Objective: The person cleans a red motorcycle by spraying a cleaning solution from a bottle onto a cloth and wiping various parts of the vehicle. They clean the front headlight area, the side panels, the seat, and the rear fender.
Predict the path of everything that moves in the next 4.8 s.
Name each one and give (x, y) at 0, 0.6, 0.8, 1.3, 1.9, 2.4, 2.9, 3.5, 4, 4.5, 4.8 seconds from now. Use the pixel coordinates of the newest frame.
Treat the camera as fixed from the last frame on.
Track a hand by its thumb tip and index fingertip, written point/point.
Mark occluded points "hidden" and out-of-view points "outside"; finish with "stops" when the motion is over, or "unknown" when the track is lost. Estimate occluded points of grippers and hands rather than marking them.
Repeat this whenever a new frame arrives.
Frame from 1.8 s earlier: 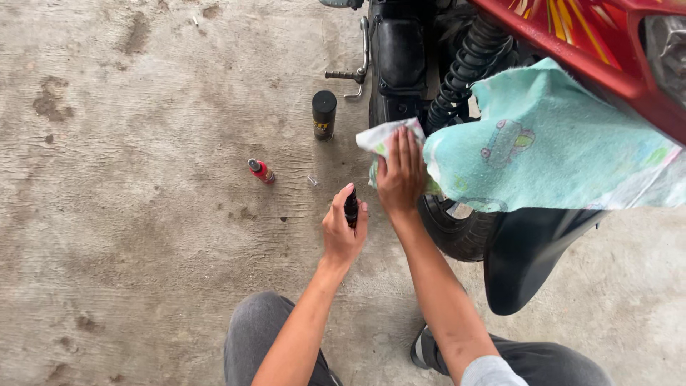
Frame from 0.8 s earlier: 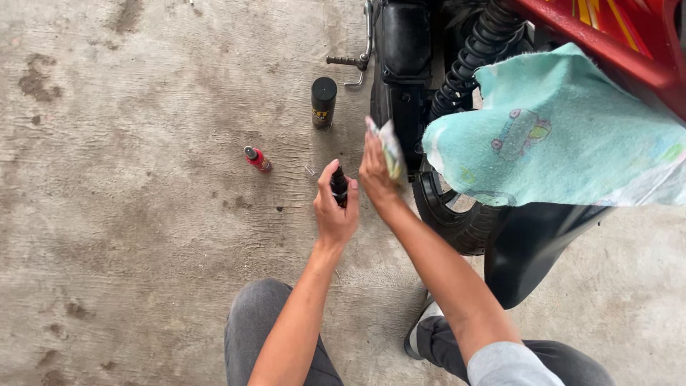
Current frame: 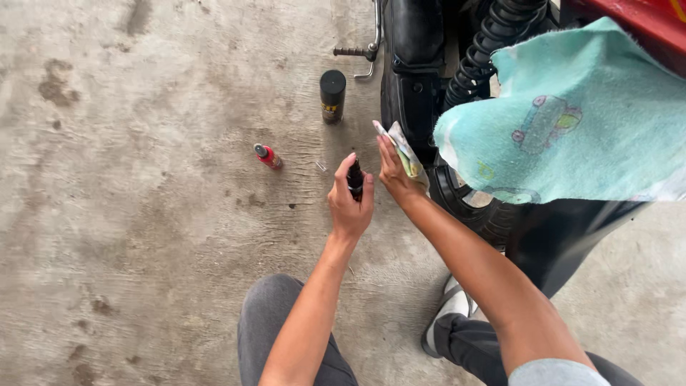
black spray bottle: (355, 183) (348, 182) (351, 183) (357, 186) (361, 188) (360, 191) (357, 189) (356, 191) (359, 191) (359, 191) (363, 195)
white and green patterned wiping cloth: (404, 153) (404, 150) (393, 151) (403, 167) (410, 179) (411, 194) (417, 207) (403, 186) (404, 181) stops
left hand: (369, 174)/(352, 155) (361, 172)/(345, 153) (364, 175)/(347, 156) (372, 178)/(354, 158) (374, 178)/(357, 159) (374, 182)/(358, 164) (371, 180)/(354, 162) (371, 183)/(353, 165) (373, 183)/(355, 164) stops
right hand: (391, 163)/(386, 144) (390, 163)/(384, 143) (392, 157)/(384, 139) (404, 168)/(429, 149) (421, 167)/(425, 165) (418, 192)/(428, 192) (440, 211)/(435, 205) (421, 187)/(418, 180) (420, 177)/(417, 173) (420, 178)/(414, 175) (436, 177)/(412, 164)

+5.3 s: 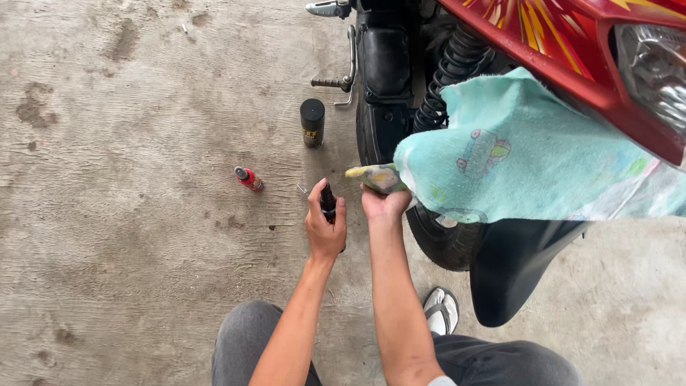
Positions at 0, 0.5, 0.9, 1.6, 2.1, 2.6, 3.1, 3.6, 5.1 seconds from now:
black spray bottle: (328, 208) (325, 207) (323, 208) (320, 204) (321, 203) (325, 205) (326, 208) (322, 209) (318, 102)
white and green patterned wiping cloth: (378, 177) (385, 174) (381, 183) (380, 163) (390, 188) (384, 155) (385, 138) (373, 209) (393, 99)
left hand: (342, 198)/(323, 181) (338, 198)/(318, 180) (336, 198)/(316, 180) (334, 192)/(313, 174) (334, 191)/(316, 174) (339, 194)/(320, 175) (339, 196)/(322, 178) (336, 196)/(316, 179) (360, 97)/(312, 39)
right hand: (407, 177)/(393, 168) (420, 173)/(396, 154) (420, 182)/(402, 149) (378, 156)/(383, 157) (388, 187)/(398, 176) (374, 167)/(388, 156) (380, 153)/(399, 133) (375, 213)/(389, 191) (422, 93)/(402, 81)

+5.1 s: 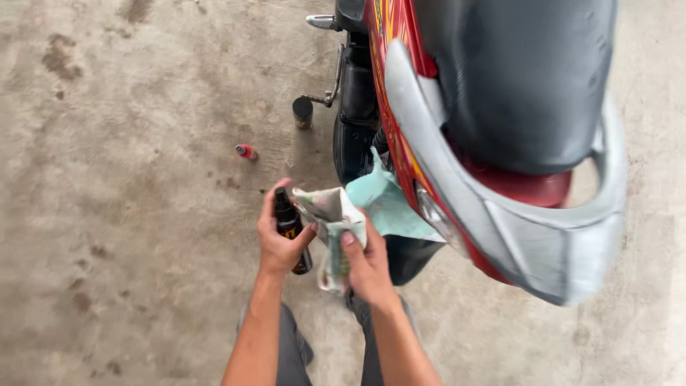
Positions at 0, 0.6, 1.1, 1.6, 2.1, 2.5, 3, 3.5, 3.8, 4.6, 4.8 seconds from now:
black spray bottle: (290, 229) (286, 200) (342, 157) (335, 207) (298, 235) (355, 37) (346, 1) (389, 81) (360, 31) (625, 207) (459, 121)
white and green patterned wiping cloth: (334, 231) (338, 144) (341, 113) (333, 151) (317, 176) outside outside outside outside (586, 80) (472, 3)
left hand: (317, 224)/(289, 184) (309, 175)/(293, 171) (360, 115)/(339, 113) (353, 169)/(348, 174) (298, 182)/(297, 176) (418, 5)/outside outside (499, 75)/(486, 16) (445, 15)/outside outside (536, 99)/(550, 53)
right hand: (347, 237)/(343, 214) (496, 91)/(508, 43) outside outside outside/(625, 0) outside/(609, 20) outside/(605, 26) outside/(611, 10) outside/(611, 23) outside/(671, 74) outside/(663, 80)

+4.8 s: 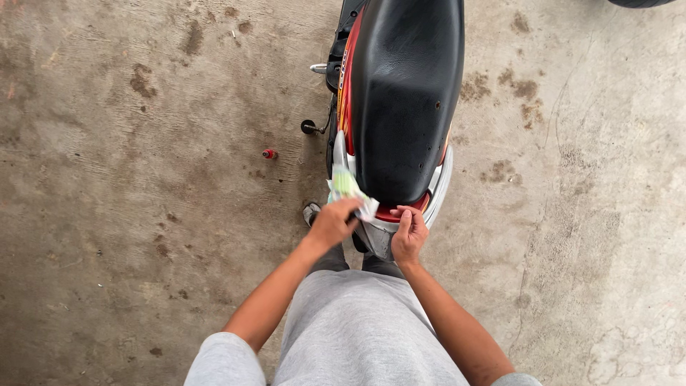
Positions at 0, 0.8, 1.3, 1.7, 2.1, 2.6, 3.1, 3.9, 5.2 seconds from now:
black spray bottle: (341, 223) (366, 266) (361, 272) (349, 259) (350, 256) (375, 257) (404, 257) (409, 254) (477, 273)
white and green patterned wiping cloth: (352, 192) (382, 235) (391, 249) (400, 263) (417, 254) (440, 224) (451, 218) (463, 204) (565, 228)
left hand: (360, 217)/(362, 209) (387, 276)/(395, 266) (371, 259)/(378, 257) (354, 244)/(358, 241) (349, 241)/(352, 237) (376, 239)/(379, 237) (410, 240)/(413, 237) (425, 244)/(420, 237) (490, 268)/(466, 253)
right hand: (407, 211)/(399, 208) (432, 209)/(425, 205) (387, 258)/(380, 248) (385, 275)/(387, 251) (396, 271)/(413, 245) (448, 226)/(447, 214) (464, 209)/(447, 212) (476, 195)/(461, 200) (599, 212)/(564, 200)

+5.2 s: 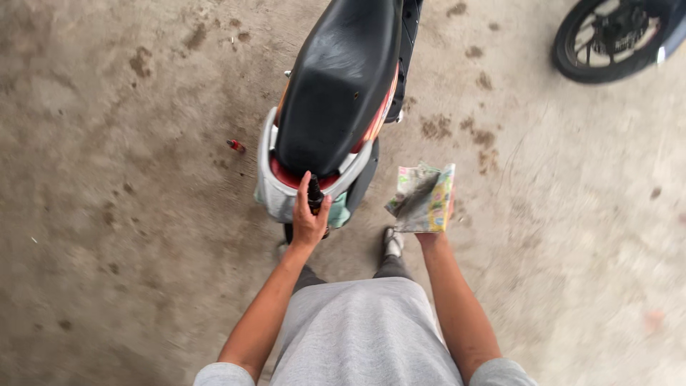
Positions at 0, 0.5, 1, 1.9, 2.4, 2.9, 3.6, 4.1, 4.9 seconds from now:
black spray bottle: (314, 198) (343, 214) (392, 204) (419, 191) (412, 205) (423, 199) (402, 202) (401, 215) (386, 217)
white and green patterned wiping cloth: (423, 198) (435, 184) (464, 165) (463, 145) (442, 152) (452, 149) (437, 102) (376, 145) (362, 166)
left hand: (328, 197)/(307, 174) (353, 212)/(329, 194) (397, 196)/(381, 179) (421, 184)/(406, 181) (408, 196)/(404, 198) (423, 190)/(423, 190) (400, 194)/(394, 198) (399, 207)/(392, 214) (384, 209)/(376, 217)
right hand: (451, 185)/(425, 171) (470, 172)/(433, 164) (490, 142)/(459, 141) (477, 121)/(453, 126) (454, 138)/(436, 138) (463, 138)/(441, 136) (454, 102)/(439, 88) (371, 161)/(372, 144) (356, 187)/(357, 170)

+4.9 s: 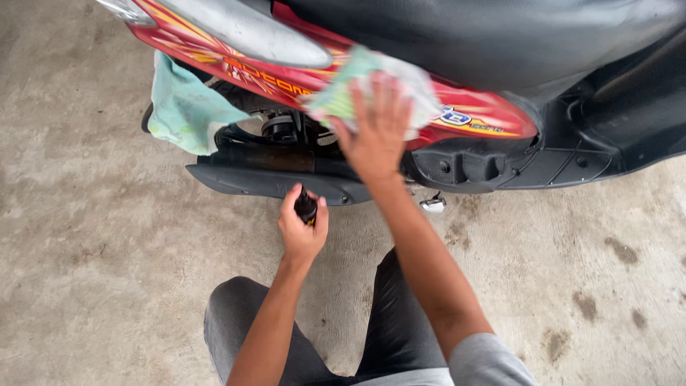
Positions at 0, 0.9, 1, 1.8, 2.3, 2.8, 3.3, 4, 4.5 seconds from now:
black spray bottle: (307, 209) (352, 179) (357, 171) (352, 167) (326, 155) (281, 157) (265, 167) (268, 160) (358, 174)
white and green patterned wiping cloth: (372, 99) (490, 142) (527, 146) (468, 105) (464, 106) (360, 68) (369, 59) (444, 102) (456, 97)
left hand: (321, 202)/(297, 186) (373, 169)/(352, 144) (378, 165)/(357, 137) (374, 159)/(347, 130) (348, 139)/(312, 124) (306, 141)/(257, 128) (288, 154)/(247, 134) (287, 148)/(251, 120) (381, 165)/(360, 134)
right hand: (331, 117)/(357, 81) (454, 149)/(497, 119) (500, 146)/(553, 123) (426, 114)/(463, 84) (429, 118)/(463, 88) (332, 87)/(322, 50) (355, 80)/(340, 33) (421, 113)/(432, 81) (442, 104)/(471, 70)

